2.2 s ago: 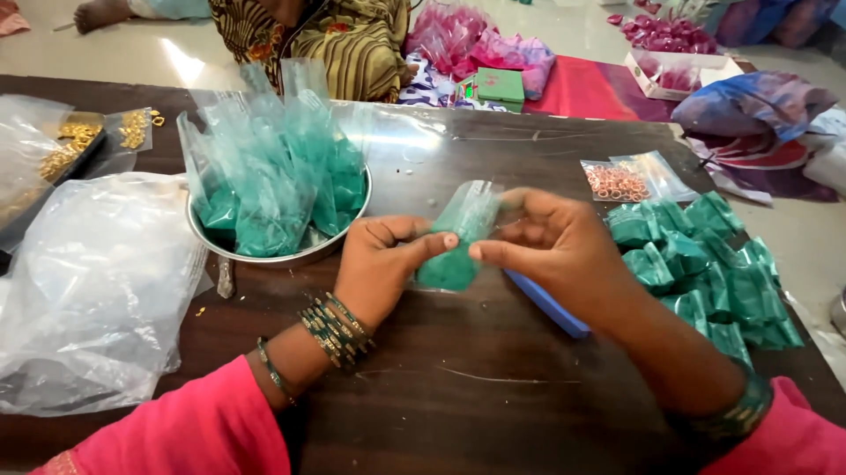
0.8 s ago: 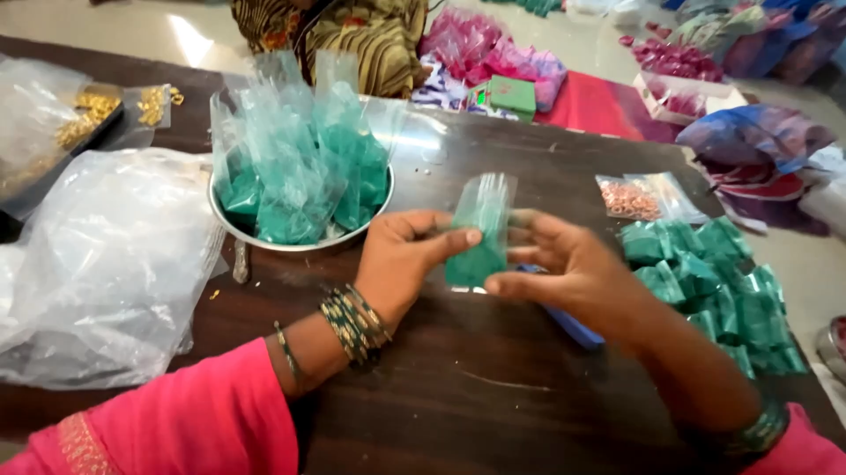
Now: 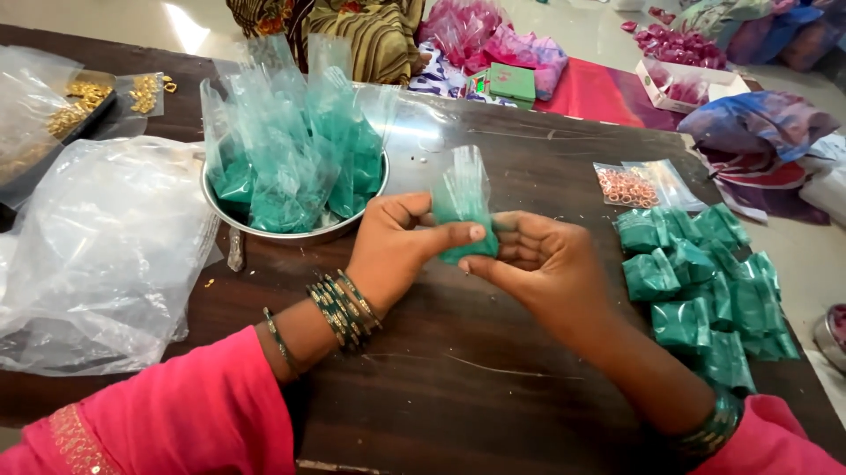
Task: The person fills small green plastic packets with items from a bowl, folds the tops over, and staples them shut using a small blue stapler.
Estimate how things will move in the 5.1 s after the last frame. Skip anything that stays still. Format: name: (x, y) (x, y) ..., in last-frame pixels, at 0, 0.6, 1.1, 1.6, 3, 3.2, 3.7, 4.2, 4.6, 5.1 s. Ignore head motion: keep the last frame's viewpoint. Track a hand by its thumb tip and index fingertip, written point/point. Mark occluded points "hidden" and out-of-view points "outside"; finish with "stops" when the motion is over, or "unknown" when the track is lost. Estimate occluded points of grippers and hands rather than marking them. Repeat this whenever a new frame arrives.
clear plastic packet of green powder: (464, 211) (472, 227) (471, 235) (477, 236) (468, 241) (464, 235) (456, 216) (479, 230) (482, 247) (478, 243)
left hand: (470, 237)/(460, 233) (464, 226)/(469, 236) (473, 244)/(474, 235) (467, 229)/(476, 228) (481, 251)/(484, 241) (474, 236)/(474, 238) (462, 216)/(467, 219) (480, 236)/(481, 238) (483, 241)/(487, 250) (470, 223)/(487, 237)
right hand: (477, 263)/(475, 234) (495, 246)/(492, 216) (501, 240)/(501, 226) (526, 218)/(510, 184) (498, 236)/(497, 208) (517, 219)/(517, 188) (491, 256)/(494, 234) (504, 253)/(504, 238) (533, 237)/(522, 206) (515, 250)/(532, 195)

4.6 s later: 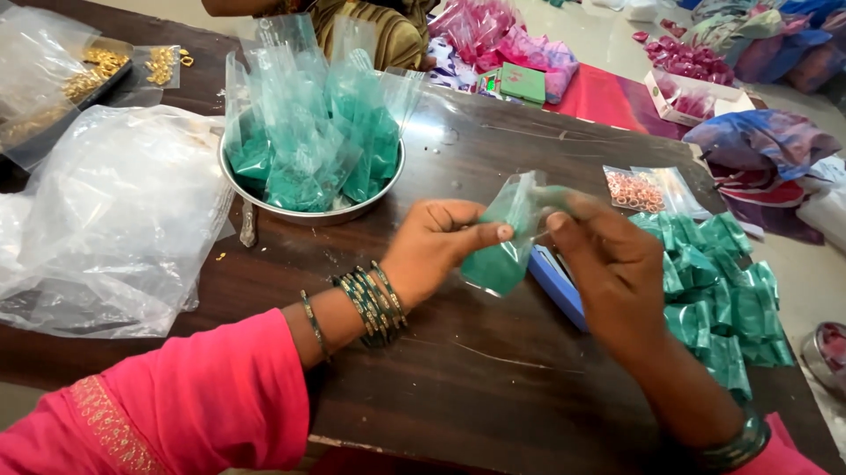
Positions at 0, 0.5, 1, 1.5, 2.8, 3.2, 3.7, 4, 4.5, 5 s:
clear plastic packet of green powder: (505, 237) (499, 234) (501, 235) (504, 231) (501, 205) (503, 195) (499, 193) (493, 203) (498, 208) (505, 213)
left hand: (505, 232)/(507, 242) (493, 213)/(508, 229) (495, 216)/(512, 226) (494, 210)/(510, 222) (504, 225)/(515, 219) (505, 224)/(515, 218) (510, 229)/(514, 222) (510, 232)/(510, 232) (515, 239)/(523, 232) (520, 250)/(527, 241)
right hand: (558, 230)/(548, 200) (539, 242)/(559, 189) (541, 255)/(539, 206) (539, 253)/(535, 242) (529, 268)/(549, 235) (530, 271)/(554, 233) (529, 269)/(550, 239) (524, 272)/(541, 233) stops

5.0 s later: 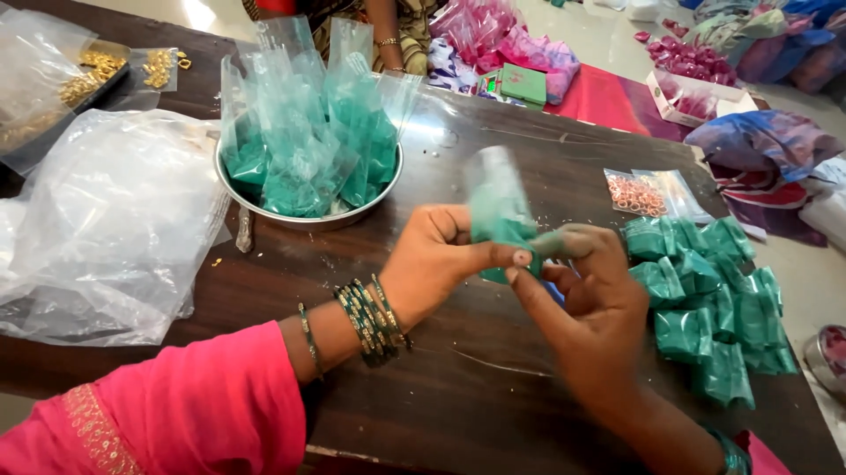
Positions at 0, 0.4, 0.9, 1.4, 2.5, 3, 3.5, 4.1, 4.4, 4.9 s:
clear plastic packet of green powder: (500, 218) (528, 237) (524, 226) (495, 248) (518, 252) (538, 259) (525, 267) (512, 275) (516, 268) (509, 267)
left hand: (514, 255)/(522, 246) (520, 263)/(524, 249) (515, 246)/(519, 233) (515, 254)/(517, 248) (538, 292)/(555, 252) (539, 285)/(553, 253) (549, 276)/(543, 273) (526, 212)/(548, 165) (478, 302)/(511, 248) (499, 271)/(505, 264)
right hand: (520, 278)/(533, 244) (543, 263)/(544, 235) (514, 277)/(523, 222) (507, 296)/(506, 266) (501, 310)/(497, 287) (502, 312)/(504, 295) (503, 310)/(505, 294) (503, 321)/(498, 293) (505, 317)/(501, 280) (525, 281)/(524, 269)

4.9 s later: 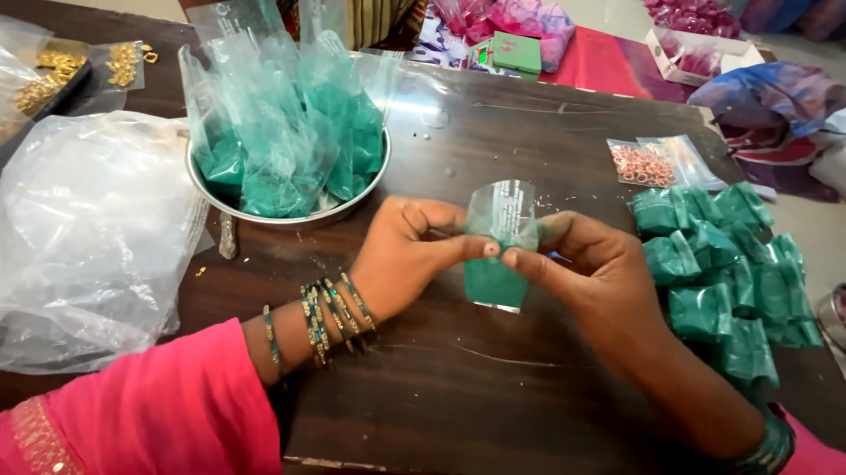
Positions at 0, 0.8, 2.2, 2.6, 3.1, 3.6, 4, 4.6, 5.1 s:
clear plastic packet of green powder: (498, 247) (491, 236) (488, 228) (486, 232) (476, 223) (485, 225) (480, 225) (495, 239) (467, 221)
left hand: (488, 252)/(494, 243) (471, 226)/(480, 217) (472, 234)/(473, 223) (481, 238)/(482, 233) (480, 229)/(485, 221) (488, 237)/(491, 231) (493, 243)/(494, 240) (500, 256)/(503, 256) (458, 190)/(478, 214)
right hand: (516, 261)/(515, 247) (508, 252)/(511, 239) (502, 255)/(498, 223) (508, 240)/(511, 226) (506, 245)/(502, 233) (513, 235)/(525, 211) (516, 232)/(525, 201) (523, 236)/(513, 200) (573, 173)/(545, 161)

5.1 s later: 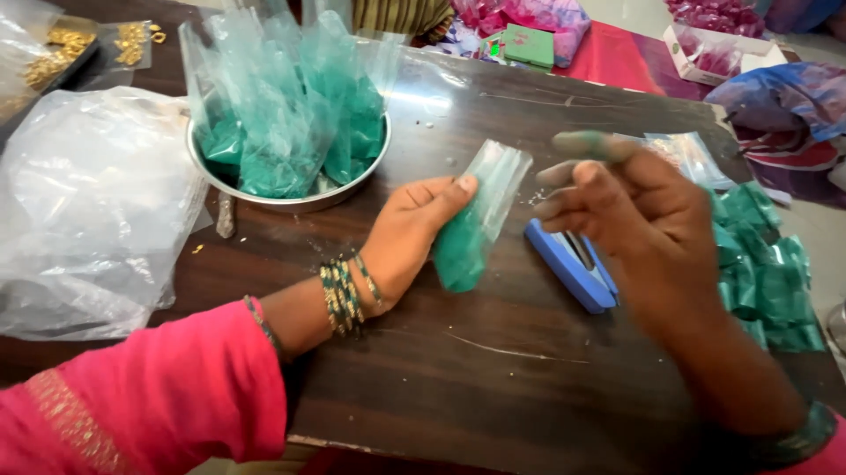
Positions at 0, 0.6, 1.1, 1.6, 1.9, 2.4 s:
clear plastic packet of green powder: (477, 218) (451, 234) (468, 214) (481, 212) (472, 183) (483, 185)
left hand: (470, 185)/(489, 211) (462, 183)/(480, 214) (461, 172)/(472, 231) (423, 144)/(461, 208) (416, 148)/(463, 209) (447, 166)/(477, 219)
right hand: (590, 171)/(561, 158) (513, 226)/(513, 187) (492, 231)/(502, 217) (473, 316)/(525, 283) (457, 301)/(445, 272) (467, 294)/(462, 257)

